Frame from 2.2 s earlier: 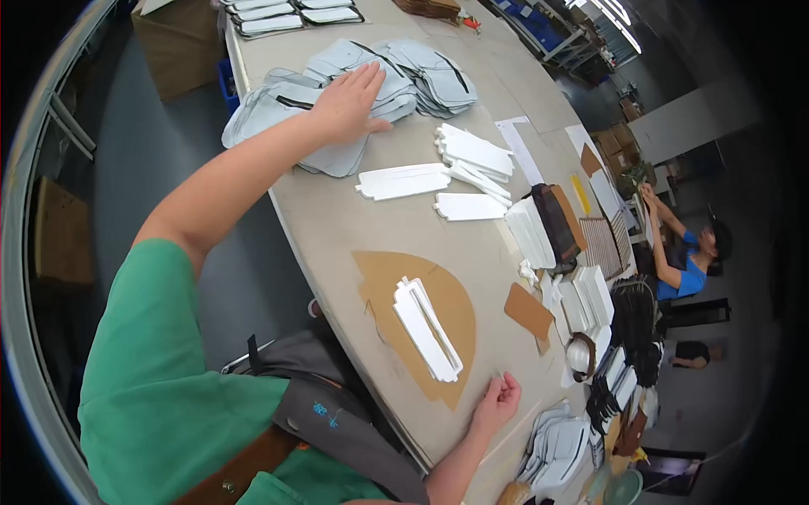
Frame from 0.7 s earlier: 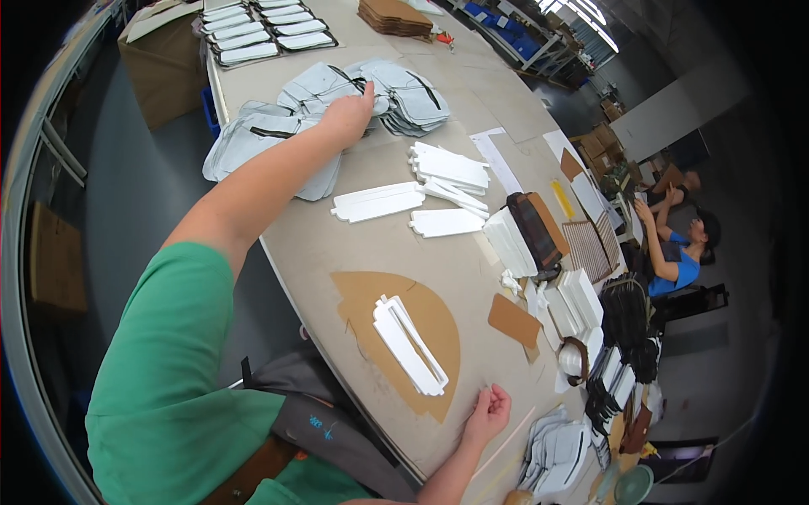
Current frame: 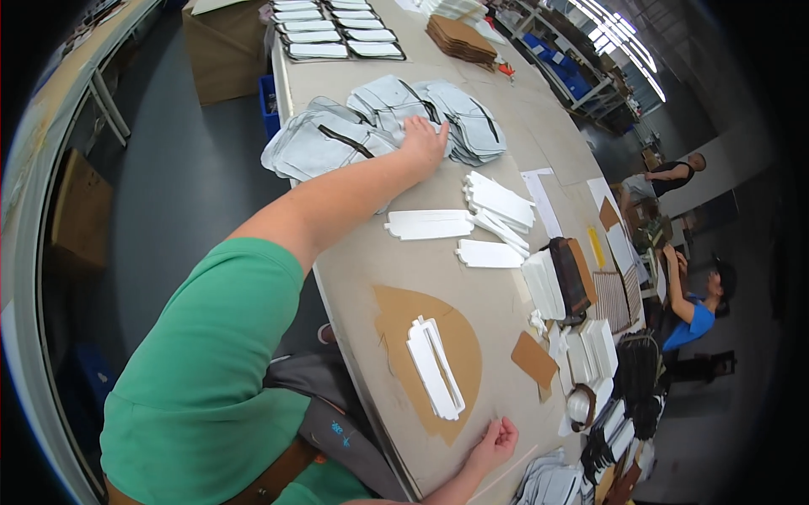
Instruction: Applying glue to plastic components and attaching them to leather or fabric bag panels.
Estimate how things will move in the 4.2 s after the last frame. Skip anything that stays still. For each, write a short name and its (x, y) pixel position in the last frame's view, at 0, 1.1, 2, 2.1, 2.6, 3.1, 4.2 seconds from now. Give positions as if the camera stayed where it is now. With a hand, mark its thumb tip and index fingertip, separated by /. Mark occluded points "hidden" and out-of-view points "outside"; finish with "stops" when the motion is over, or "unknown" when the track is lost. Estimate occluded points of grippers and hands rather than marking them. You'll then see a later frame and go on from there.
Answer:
stack of light grey zippered bag panels: (392, 107) (392, 54) (541, 418) (510, 435) (503, 446) (565, 372) (539, 364)
left hand: (429, 151)/(444, 121) (398, 32)/(381, 33) (526, 495)/(573, 462) (503, 498)/(547, 467) (501, 454)/(530, 437) (557, 408)/(582, 376) (525, 398)/(524, 390)
right hand: (497, 421)/(503, 419) (499, 417)/(503, 415) (539, 499)/(548, 454) outside/(528, 467) (507, 478)/(511, 464) (578, 408)/(569, 393) (524, 407)/(548, 395)

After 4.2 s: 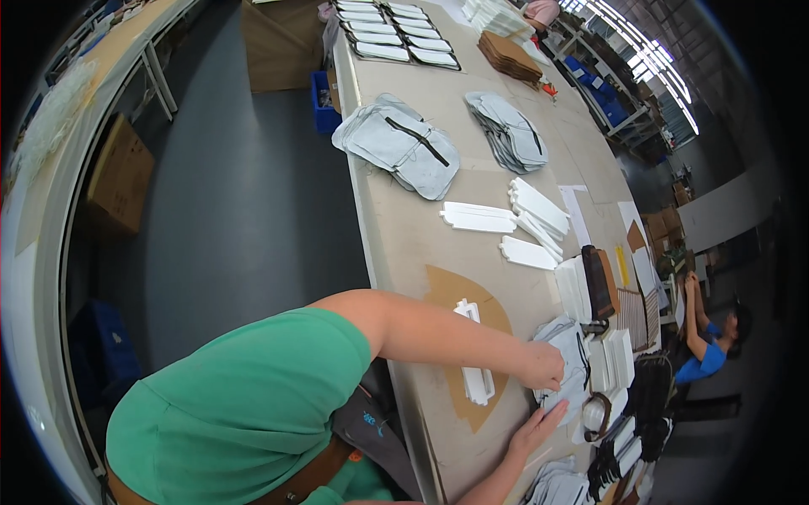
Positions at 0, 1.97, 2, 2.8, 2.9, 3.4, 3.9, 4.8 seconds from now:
single light grey zippered bag panel: hidden (571, 366) (571, 366) (565, 375) (564, 376) (581, 363) (500, 476) (494, 486)
left hand: (548, 396)/(547, 389) (534, 362)/(535, 356) (533, 367)/(536, 360) (558, 388)/(569, 383) (555, 388)/(562, 381) (590, 371)/(592, 368) (468, 499)/(486, 497) (469, 479)/(497, 475)
right hand: (543, 409)/(566, 400) (553, 413)/(559, 411) (552, 412)/(557, 410) (547, 408)/(556, 407) (548, 406)/(557, 406) (554, 405)/(558, 402) (497, 492)/(516, 488) (490, 484)/(511, 477)

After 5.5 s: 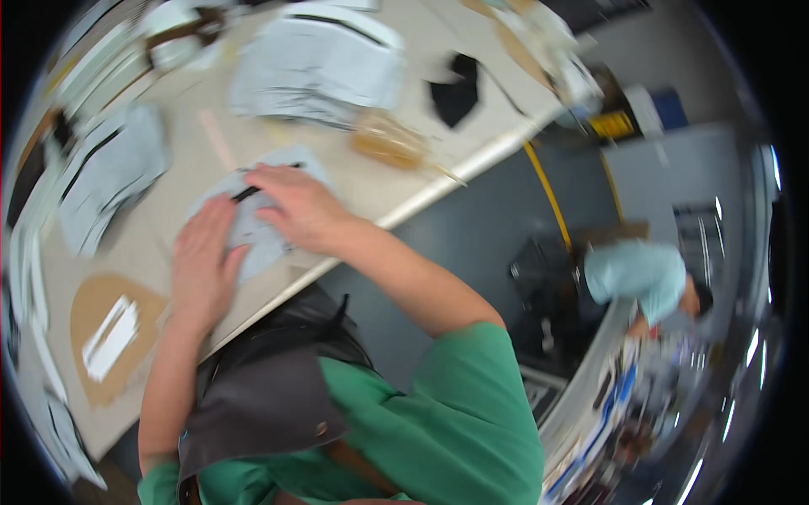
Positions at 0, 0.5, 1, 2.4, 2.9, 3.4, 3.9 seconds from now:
single light grey zippered bag panel: (257, 212) (260, 194) (252, 184) (247, 193) (268, 211) (276, 215) (265, 212)
left hand: (237, 249)/(230, 204) (215, 219)/(216, 182) (207, 203)/(206, 169) (195, 216)/(199, 181) (220, 222)/(216, 215) (230, 216)/(220, 226) (231, 221)/(221, 229)
right hand: (265, 214)/(253, 178) (286, 200)/(305, 159) (277, 185)/(299, 153) (284, 186)/(300, 161) (331, 191)/(339, 172) (359, 176)/(360, 162) (353, 183)/(352, 167)

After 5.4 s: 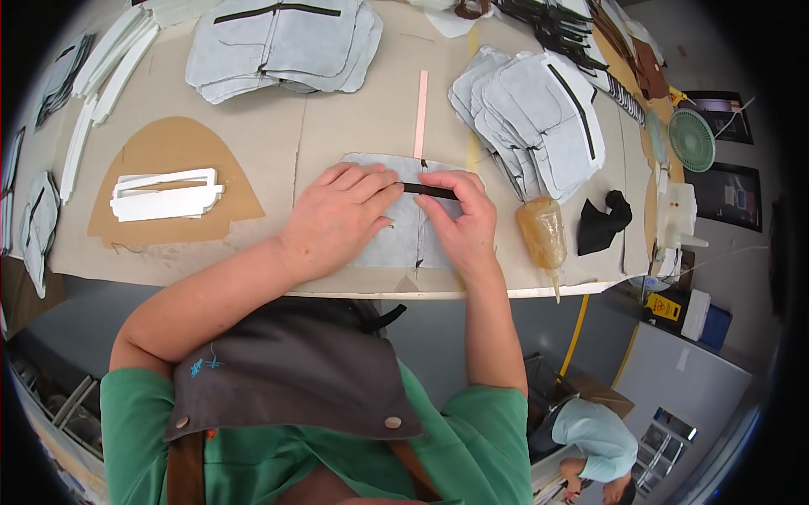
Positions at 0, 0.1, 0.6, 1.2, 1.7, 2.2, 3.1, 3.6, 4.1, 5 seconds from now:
left hand: (381, 223)/(399, 188) (380, 223)/(399, 188) (382, 220)/(405, 190) (380, 222)/(401, 191) (379, 230)/(397, 188) (376, 241)/(385, 185) (343, 202)/(349, 189) (353, 202)/(343, 199) (339, 210)/(356, 174) (334, 207)/(320, 210)
right hand: (424, 199)/(429, 179) (427, 201)/(430, 181) (439, 228)/(443, 210) (442, 210)/(447, 180) (431, 194)/(432, 172) (432, 184)/(430, 169) (488, 213)/(508, 183) (477, 205)/(488, 174) (473, 213)/(479, 178) (442, 204)/(447, 182)

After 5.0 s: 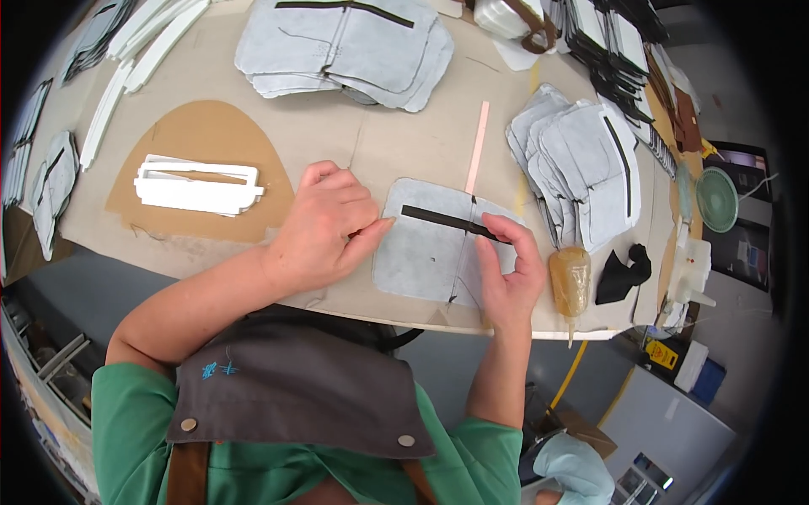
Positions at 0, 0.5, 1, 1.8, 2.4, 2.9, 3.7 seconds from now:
single light grey zippered bag panel: (445, 244) (426, 244) stops
amber glue squeeze bottle: (570, 280) (570, 280) (574, 278) (405, 64) (336, 64) (169, 20) (160, 27)
left hand: (379, 230)/(365, 231) (347, 240)/(340, 241) (178, 212)/(173, 204) (180, 191)/(167, 124) (159, 218)/(156, 198) (165, 212)/(160, 193) (164, 211)/(155, 200)
right hand: (483, 241)/(493, 221) (589, 275)/(597, 262) (566, 294)/(585, 260) (462, 52)/(426, 21) (344, 51)/(355, 35) (157, 32)/(183, 8) (141, 43)/(170, 19)

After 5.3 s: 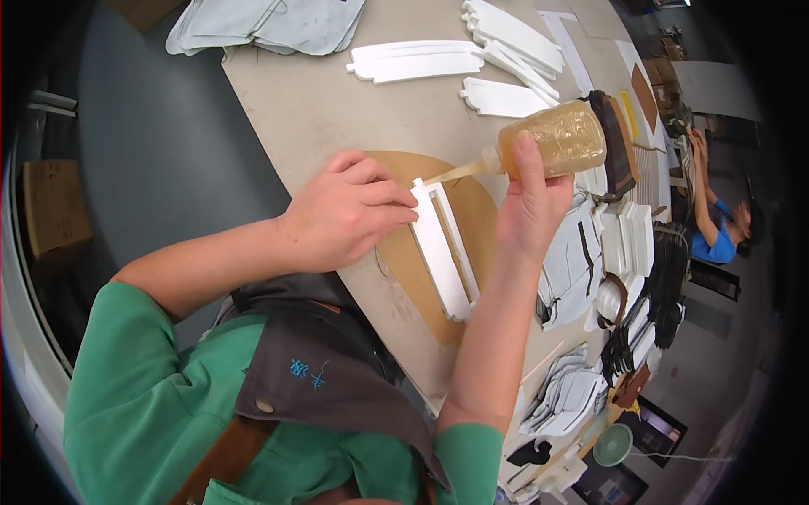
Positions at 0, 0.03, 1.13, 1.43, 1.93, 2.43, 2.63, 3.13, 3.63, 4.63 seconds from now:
amber glue squeeze bottle: (549, 141) (547, 139) (540, 149) (537, 170) (540, 211) (630, 307) (657, 303) (550, 198) (557, 168) (567, 221)
left hand: (389, 229)/(408, 219) (390, 228)/(409, 218) (391, 218)/(402, 210) (389, 217)/(403, 209) (383, 211)/(400, 205) (382, 207)/(401, 201) (386, 219)/(405, 212) (394, 223)/(408, 211) (392, 223)/(408, 211) (383, 211)/(402, 204)
right hand: (528, 143)/(550, 129) (524, 138)/(547, 126) (516, 151)/(530, 135) (513, 178)/(527, 158) (515, 226)/(528, 200) (630, 348)/(627, 262) (661, 333)/(663, 264) (500, 192)/(565, 159) (520, 165)/(557, 150) (535, 228)/(562, 205)

